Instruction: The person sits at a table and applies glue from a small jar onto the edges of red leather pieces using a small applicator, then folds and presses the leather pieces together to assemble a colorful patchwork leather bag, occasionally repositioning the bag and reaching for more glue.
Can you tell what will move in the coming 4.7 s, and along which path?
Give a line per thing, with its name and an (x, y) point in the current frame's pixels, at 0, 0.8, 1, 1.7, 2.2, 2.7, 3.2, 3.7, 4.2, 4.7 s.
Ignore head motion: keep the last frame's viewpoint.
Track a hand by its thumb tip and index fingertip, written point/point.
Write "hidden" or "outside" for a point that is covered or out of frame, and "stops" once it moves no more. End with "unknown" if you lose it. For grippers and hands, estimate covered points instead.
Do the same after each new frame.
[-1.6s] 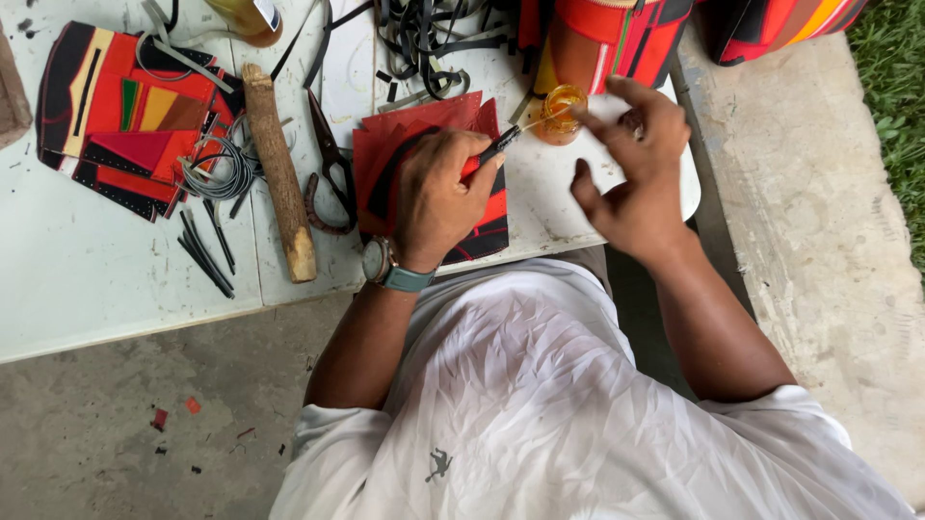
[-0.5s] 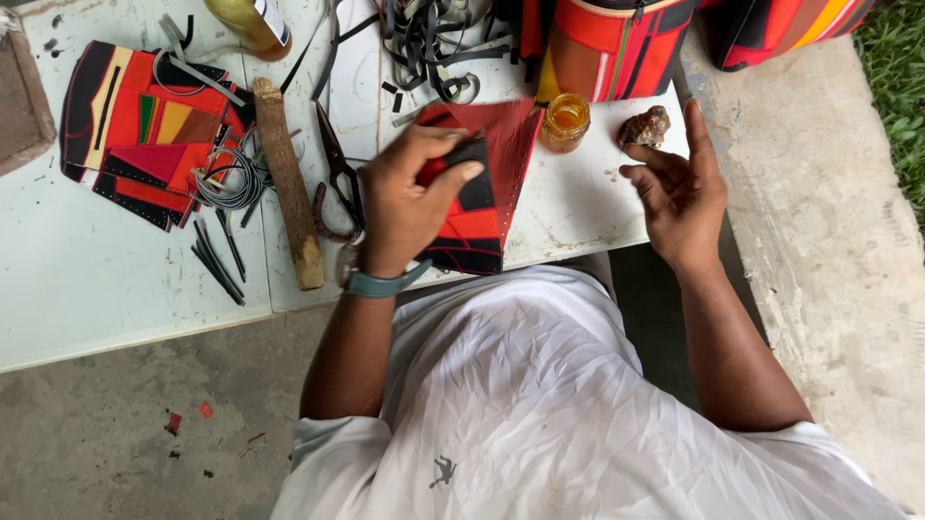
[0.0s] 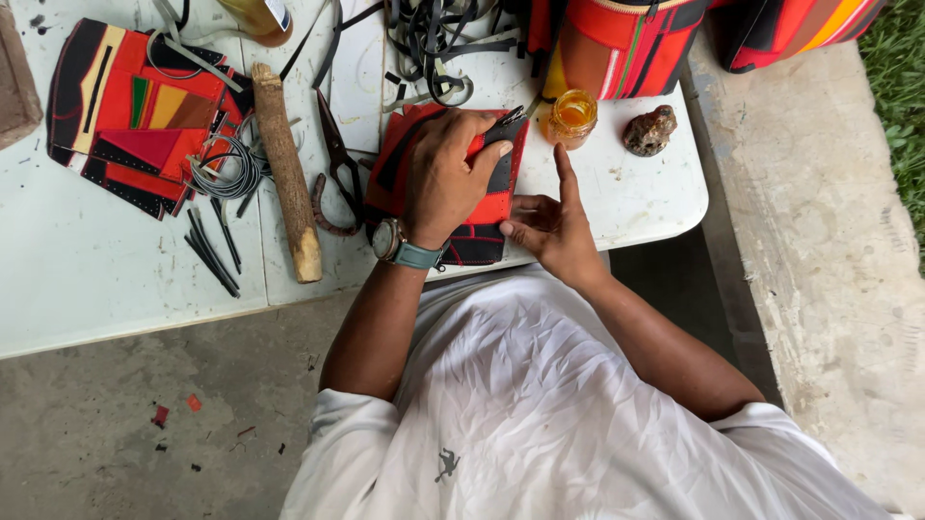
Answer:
red and black striped leather panels: (455, 183) (531, 79) (540, 40) (438, 112) (447, 118) (454, 111) (417, 81) outside outside hidden
left hand: (504, 146)/(487, 127) (501, 278)/(505, 242) (453, 165)/(431, 115) (346, 111)/(325, 72) (365, 121)/(356, 91) (381, 129)/(362, 113) (380, 156)/(377, 143) outside (606, 18)/outside (321, 109)/(288, 82)
right hand: (504, 228)/(563, 145) (585, 164)/(702, 40) (580, 155)/(679, 43) (644, 161)/(767, 79) (642, 164)/(761, 81) (663, 161)/(782, 83) (654, 158)/(768, 95) (674, 152)/(787, 90) (651, 158)/(750, 91) (621, 171)/(711, 100)

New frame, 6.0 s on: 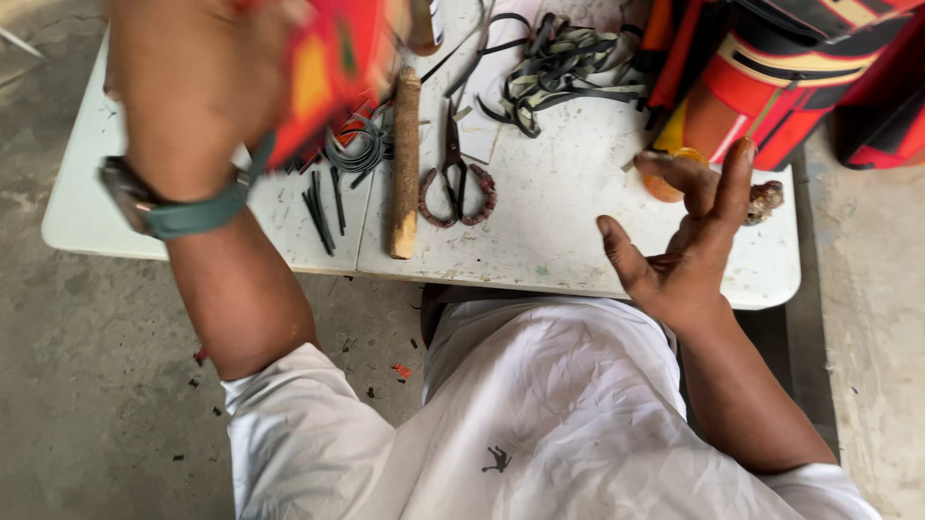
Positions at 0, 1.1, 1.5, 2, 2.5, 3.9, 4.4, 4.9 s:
patchwork leather panels with green, yellow and pink patches: (325, 72) (572, 219) (583, 221) (551, 217) (556, 226) (560, 230) (638, 223) (574, 239)
left hand: (327, 47)/(323, 39) (564, 175)/(561, 159) (625, 156)/(572, 141) (551, 132)/(551, 135) (562, 145)/(568, 148) (575, 145)/(577, 150) (619, 120)/(622, 130) (611, 152)/(608, 147)
right hand: (601, 222)/(739, 147) (650, 190)/(673, 114) (642, 178)/(651, 126) (679, 203)/(709, 144) (646, 211)/(668, 170) (716, 218)/(713, 150) (837, 237)/(703, 140) (749, 176)/(658, 156)

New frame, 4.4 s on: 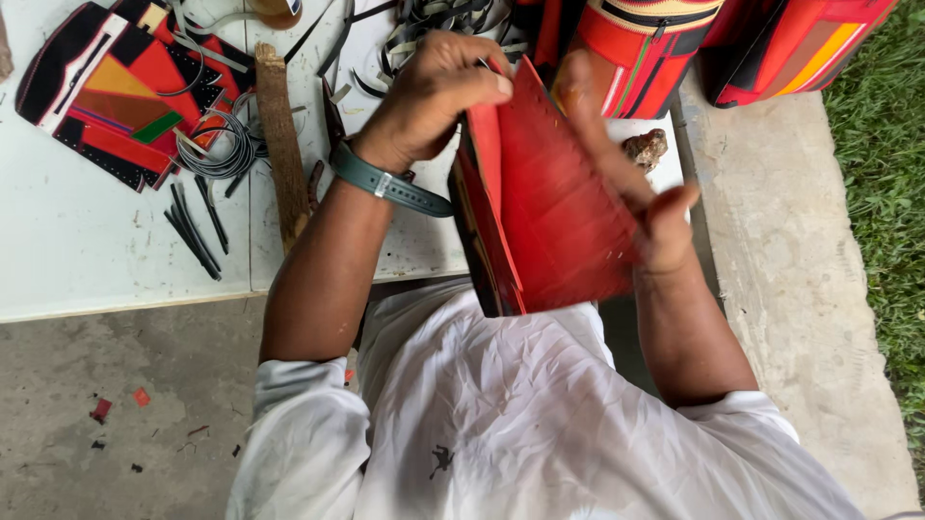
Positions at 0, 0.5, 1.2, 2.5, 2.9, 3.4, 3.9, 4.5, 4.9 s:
patchwork leather panels with green, yellow and pink patches: (538, 195) (483, 216) (484, 217) (455, 201) (467, 198) (470, 192) (468, 196) stops
left hand: (503, 86)/(508, 96) (504, 120)/(500, 114) (503, 122)/(496, 117) (497, 127)/(495, 121) (500, 104)/(501, 97) (498, 98)/(498, 94) (492, 100)/(492, 95) (487, 93)/(486, 90) (482, 93)/(480, 90)
right hand: (715, 184)/(586, 99) (633, 131)/(549, 119) (564, 177)/(536, 130) (556, 184)/(563, 133) (600, 200)/(586, 158) (586, 197)/(545, 152) (580, 207)/(528, 153) (576, 156)/(565, 138) (573, 210)/(540, 142)

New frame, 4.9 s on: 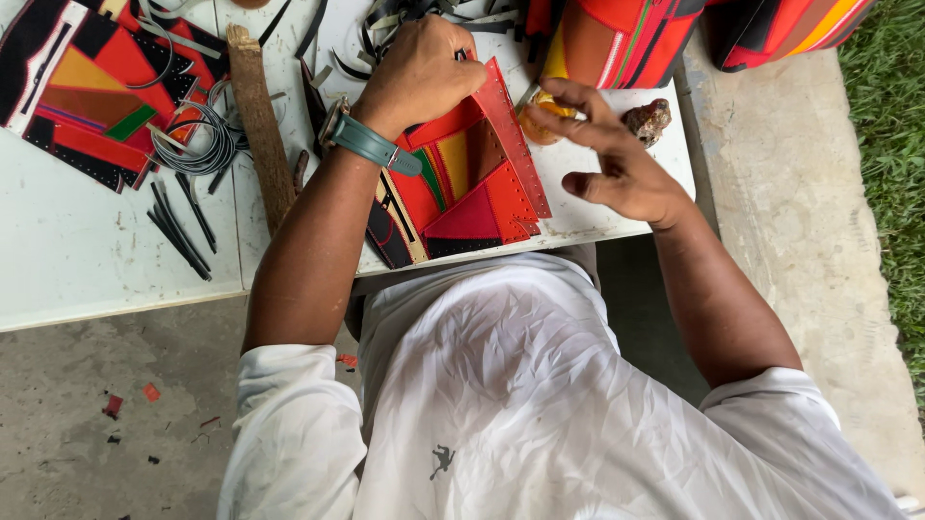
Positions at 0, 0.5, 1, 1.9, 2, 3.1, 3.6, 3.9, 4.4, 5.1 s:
patchwork leather panels with green, yellow and pink patches: (455, 176) (450, 173) (448, 171) stops
left hand: (471, 68)/(469, 64) (462, 63)/(457, 60) (460, 62)/(451, 61) (442, 58)/(433, 60) (441, 63)/(438, 65) (445, 65)/(437, 67) (442, 65)/(432, 70) (439, 61)/(431, 63) (438, 57)/(429, 56) (446, 60)/(445, 58)
right hand: (572, 191)/(535, 119) (569, 222)/(531, 160) (569, 228)/(533, 177) (579, 144)/(567, 104) (580, 148)/(568, 100) (585, 170)/(567, 133) (579, 215)/(534, 188) (588, 226)/(543, 198) (586, 237)/(541, 201) (583, 174)/(539, 131)

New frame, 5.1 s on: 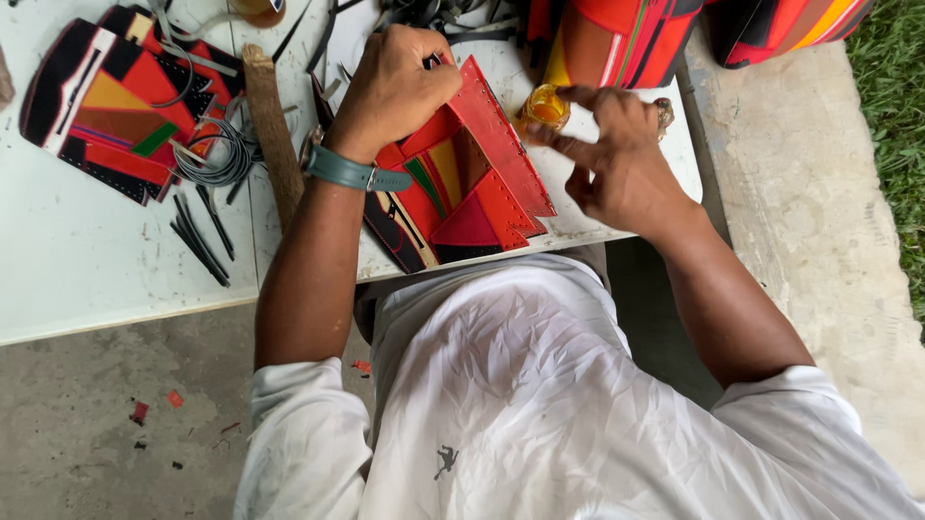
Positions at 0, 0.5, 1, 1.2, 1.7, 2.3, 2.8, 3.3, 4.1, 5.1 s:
patchwork leather panels with green, yellow and pink patches: (448, 176) (444, 182) (424, 139) (450, 156) (466, 177) (417, 148) (419, 153) (426, 145) (424, 145) (426, 154)
left hand: (449, 69)/(448, 66) (502, 75)/(462, 77) (491, 133)/(436, 76) (485, 130)/(446, 84) (491, 134)/(479, 110) (422, 108)/(397, 90) (445, 117)/(432, 102) (467, 113)/(463, 98) stops
right hand: (587, 175)/(541, 134) (488, 155)/(522, 33) (495, 152)/(528, 26) (487, 153)/(523, 31) (526, 150)/(545, 47) (579, 147)/(545, 116) (606, 153)/(570, 115) (532, 175)/(518, 92) (512, 172)/(496, 107) (531, 150)/(513, 110)

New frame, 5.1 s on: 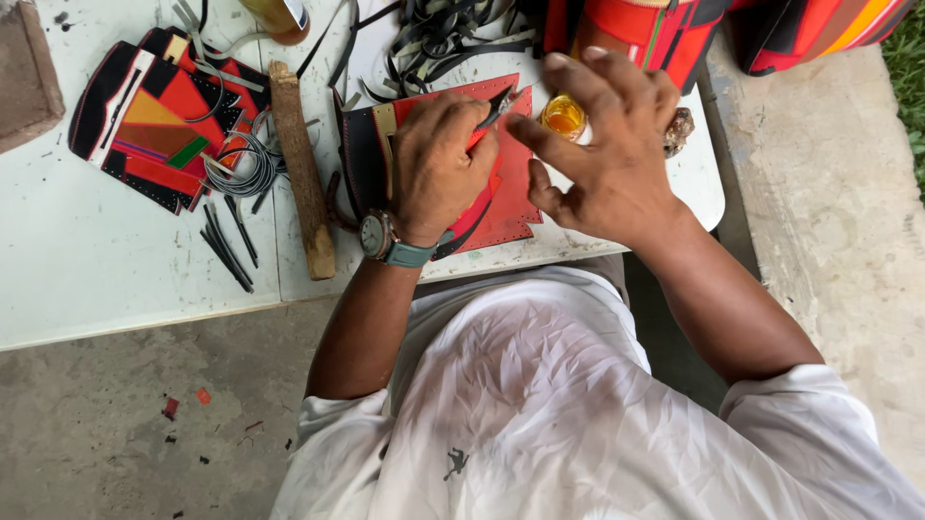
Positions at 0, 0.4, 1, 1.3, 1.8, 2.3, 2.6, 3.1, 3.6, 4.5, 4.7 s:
patchwork leather panels with green, yellow and pink patches: (441, 166) (442, 169) (462, 182) (460, 180) (448, 164) (452, 167) stops
left hand: (488, 126)/(483, 109) (488, 133)/(481, 119) (497, 137)/(491, 127) (499, 138)/(494, 125) (499, 142)/(496, 130) (500, 144)/(501, 126) (500, 143)/(497, 129) (501, 144)/(498, 130) (502, 138)/(494, 127) stops
right hand: (545, 161)/(527, 123) (576, 137)/(567, 113) (558, 180)/(528, 123) (550, 180)/(523, 139) (559, 181)/(538, 105) (528, 153)/(590, 38) (571, 143)/(623, 49) (549, 183)/(540, 101) (553, 185)/(551, 109) (541, 191)/(528, 124) (546, 176)/(528, 93)

